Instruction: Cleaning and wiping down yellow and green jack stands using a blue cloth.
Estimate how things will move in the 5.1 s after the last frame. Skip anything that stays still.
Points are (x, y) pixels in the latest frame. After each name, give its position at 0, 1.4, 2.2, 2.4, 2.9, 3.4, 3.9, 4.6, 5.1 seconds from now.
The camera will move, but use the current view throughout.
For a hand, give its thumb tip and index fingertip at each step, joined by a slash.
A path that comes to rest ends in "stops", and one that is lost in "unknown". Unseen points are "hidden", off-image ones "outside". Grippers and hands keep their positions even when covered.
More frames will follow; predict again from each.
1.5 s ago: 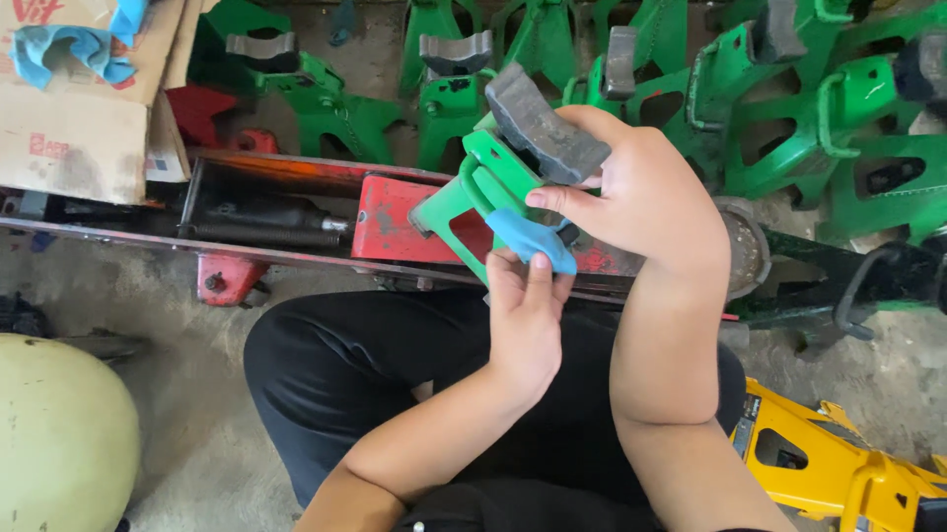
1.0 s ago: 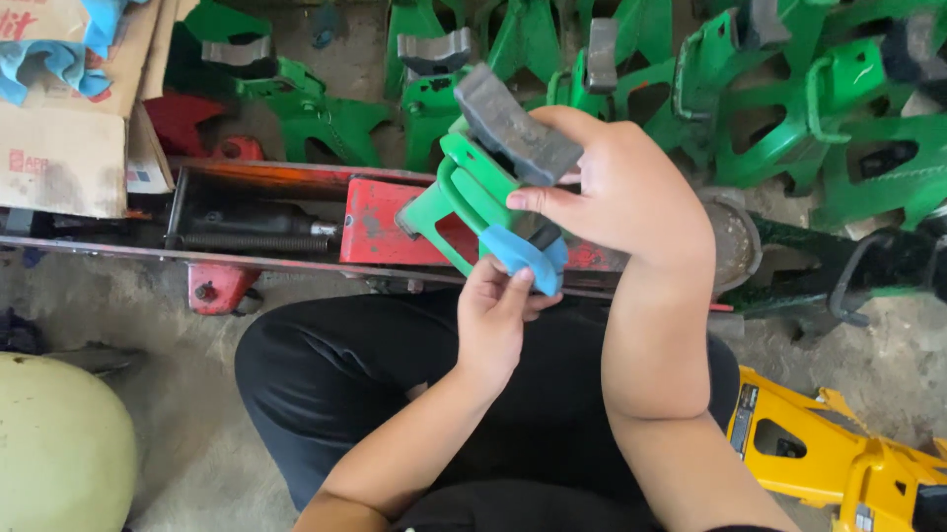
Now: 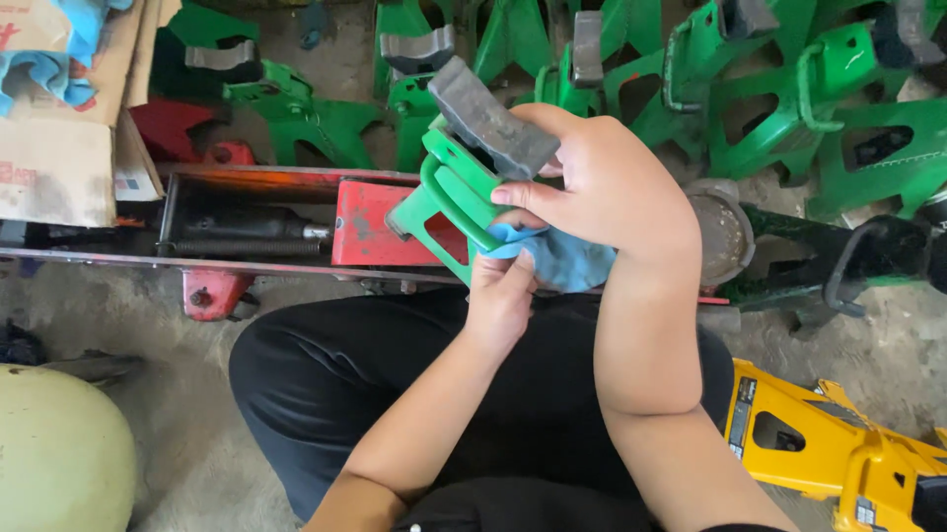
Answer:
green jack stand with black saddle: (462, 177) (459, 183) (457, 180) (456, 179) (458, 192) (473, 195) (477, 200) stops
blue cloth: (556, 256) (528, 264) (518, 239) (519, 246) (443, 295) (393, 184) (382, 220) (433, 210) (435, 193)
left hand: (532, 249)/(532, 228) (545, 257)/(527, 235) (528, 225)/(512, 223) (543, 241)/(519, 233) (465, 291)/(443, 275) (420, 240)/(404, 232) (378, 208)/(365, 181) (435, 221)/(426, 190) (457, 226)/(422, 178)
right hand: (503, 203)/(508, 126) (502, 207)/(506, 130) (499, 206)/(508, 127) (499, 207)/(503, 130) (510, 217)/(500, 131) (515, 213)/(503, 136) (528, 214)/(517, 148) stops

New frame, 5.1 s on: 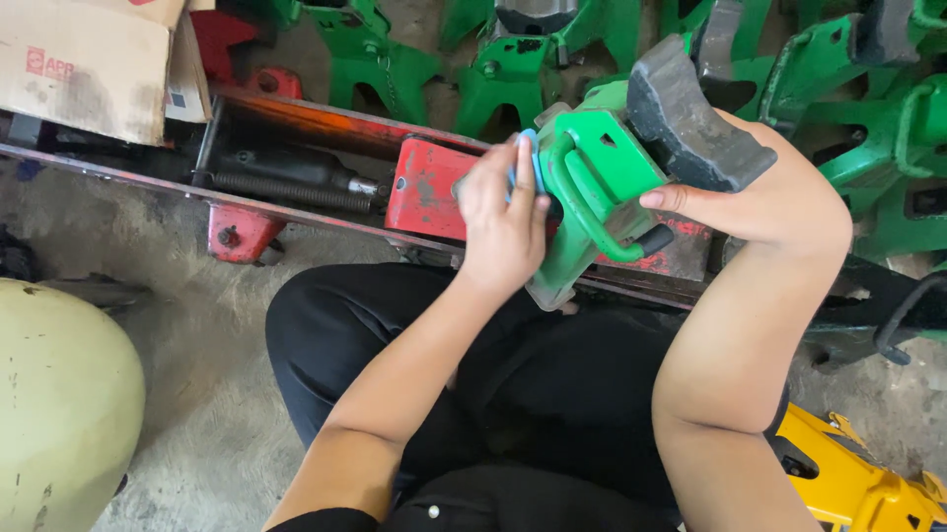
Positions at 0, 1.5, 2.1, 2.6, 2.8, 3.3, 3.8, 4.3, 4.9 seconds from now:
green jack stand with black saddle: (595, 177) (596, 162) (595, 163) (585, 165) (584, 167) (581, 161) (595, 164) (610, 163) (604, 164)
blue cloth: (530, 160) (530, 147) (542, 147) (516, 130) (480, 155) (465, 161) (463, 179) (499, 224) (458, 192)
left hand: (543, 201)/(522, 140) (596, 257)/(570, 177) (572, 240)/(574, 187) (497, 170)/(508, 130) (467, 171)/(476, 152) (444, 189)/(464, 156) (496, 237)/(473, 170) (534, 271)/(519, 244) (498, 231)/(469, 187)
right hand: (651, 209)/(647, 133) (647, 211)/(635, 115) (648, 205)/(640, 120) (637, 215)/(627, 97) (631, 210)/(627, 98) (638, 201)/(635, 88) (700, 186)/(698, 85) (762, 176)/(751, 98) (673, 188)/(654, 124)

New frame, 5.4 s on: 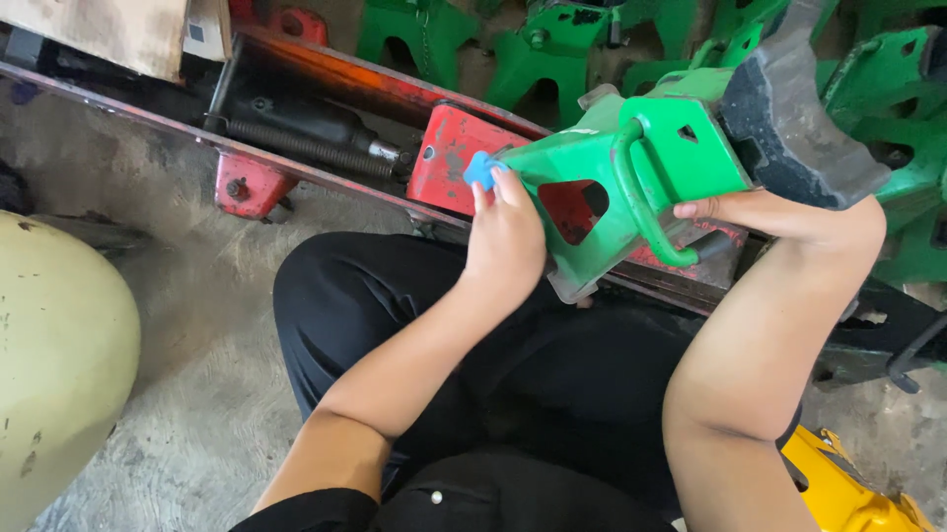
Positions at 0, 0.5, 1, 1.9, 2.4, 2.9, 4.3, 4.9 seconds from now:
green jack stand with black saddle: (651, 167) (646, 175) (650, 175) (648, 173) (645, 163) (656, 171) (671, 146) (669, 158)
blue cloth: (482, 170) (510, 214) (500, 186) (598, 210) (606, 194) (596, 182) (589, 210) (586, 209)
left hand: (518, 216)/(502, 172) (546, 250)/(537, 209) (530, 227)/(511, 172) (601, 288)/(618, 226) (614, 278)/(627, 225) (592, 255)/(607, 213) (567, 278)/(584, 225) (566, 265)/(580, 224)
right hand: (691, 215)/(687, 139) (709, 217)/(707, 131) (708, 223)/(711, 129) (684, 225)/(696, 136) (672, 222)/(683, 119) (682, 230)/(701, 114) (705, 145)/(719, 34) (685, 172)/(724, 60)

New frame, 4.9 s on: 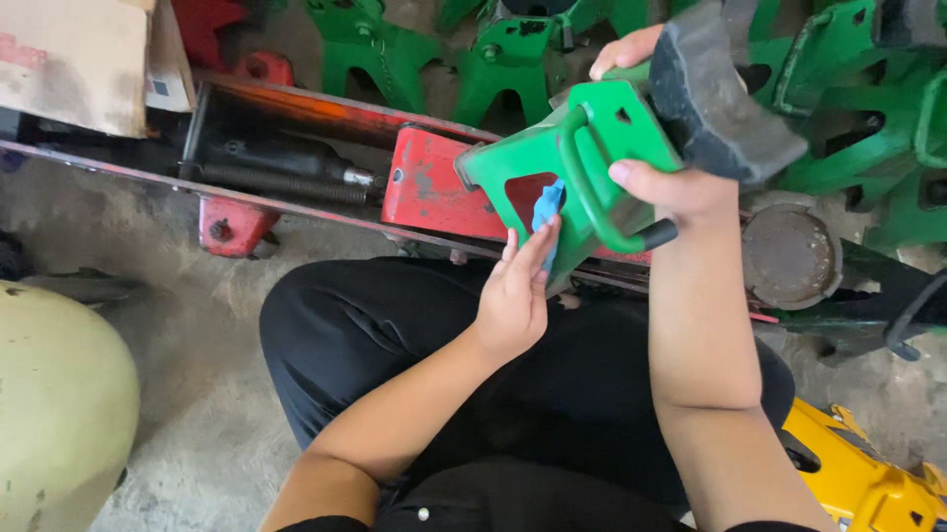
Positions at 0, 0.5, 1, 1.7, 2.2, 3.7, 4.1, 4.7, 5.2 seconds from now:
green jack stand with black saddle: (599, 155) (644, 150) (638, 153) (658, 166) (629, 176) (605, 184) (597, 186) (593, 181) (599, 173)
blue cloth: (547, 211) (543, 195) (542, 192) (526, 191) (511, 202) (528, 190) (574, 182) (520, 195) (502, 192)
left hand: (537, 268)/(542, 227) (521, 256)/(526, 216) (525, 257)/(536, 215) (512, 236)/(518, 195) (493, 223)/(492, 185) (507, 219)/(523, 195) (541, 219)/(566, 192) (517, 238)/(532, 214) (494, 220)/(503, 196)
right hand: (617, 167)/(634, 56) (678, 142)/(734, 51) (666, 142)/(729, 49) (697, 144)/(815, 78) (644, 166)/(774, 115) (612, 147)/(771, 105) (606, 155)/(752, 108) (606, 137)/(751, 101) (603, 181)/(673, 69)

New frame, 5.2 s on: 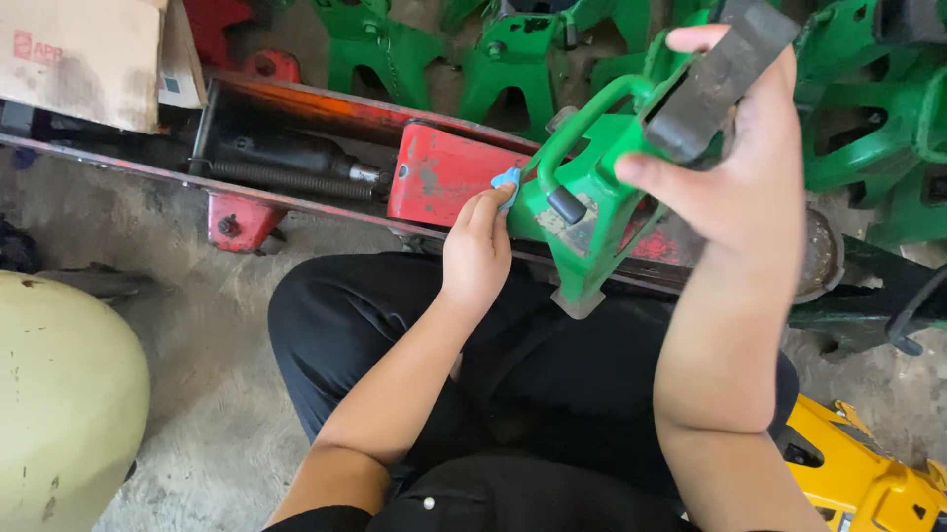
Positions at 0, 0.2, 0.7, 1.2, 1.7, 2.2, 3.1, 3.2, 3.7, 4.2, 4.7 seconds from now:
green jack stand with black saddle: (610, 166) (613, 175) (614, 188) (615, 177) (620, 176) (627, 177) (604, 151) (601, 149) (606, 140) (597, 155) (606, 152)
blue cloth: (507, 183) (507, 180) (514, 178) (517, 172) (527, 170) (588, 138) (523, 115) (536, 118) (507, 148) (441, 102) (516, 107)
left hand: (499, 212)/(509, 187) (497, 213)/(509, 187) (499, 211)/(510, 190) (510, 216)/(523, 191) (519, 217)/(531, 191) (571, 185)/(586, 138) (527, 156)/(539, 120) (534, 173)/(554, 134) (517, 173)/(518, 147) (422, 90)/(435, 84) (496, 148)/(510, 99)
right hand: (614, 173)/(688, 59) (639, 237)/(653, 102) (634, 197)/(678, 118) (633, 142)/(716, 105) (630, 131)/(730, 102) (630, 128)/(730, 104) (629, 134)/(723, 92) (626, 135)/(720, 91) (631, 143)/(717, 97) (633, 144)/(721, 104) (638, 140)/(729, 89)

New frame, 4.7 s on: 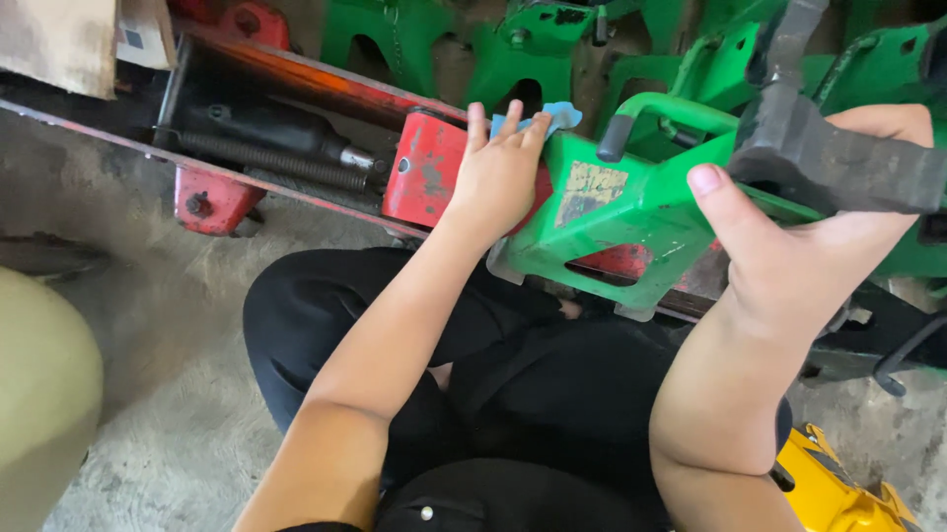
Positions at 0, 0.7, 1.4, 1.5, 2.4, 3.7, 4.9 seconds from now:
green jack stand with black saddle: (663, 199) (670, 200) (669, 194) (670, 195) (682, 202) (691, 208) (692, 206)
blue cloth: (545, 120) (598, 134) (549, 131) (569, 136) (648, 166) (670, 158) (617, 173)
left hand: (517, 161)/(539, 111) (539, 178)/(562, 133) (520, 176)/(541, 138) (530, 187)/(559, 149) (575, 223)/(632, 184) (614, 247)/(666, 189) (571, 240)/(607, 202)
right hand: (704, 192)/(820, 152) (711, 187)/(833, 145) (713, 182)/(828, 143) (713, 176)/(830, 142) (706, 184)/(830, 147) (711, 185)/(817, 148) (799, 216)/(823, 172)

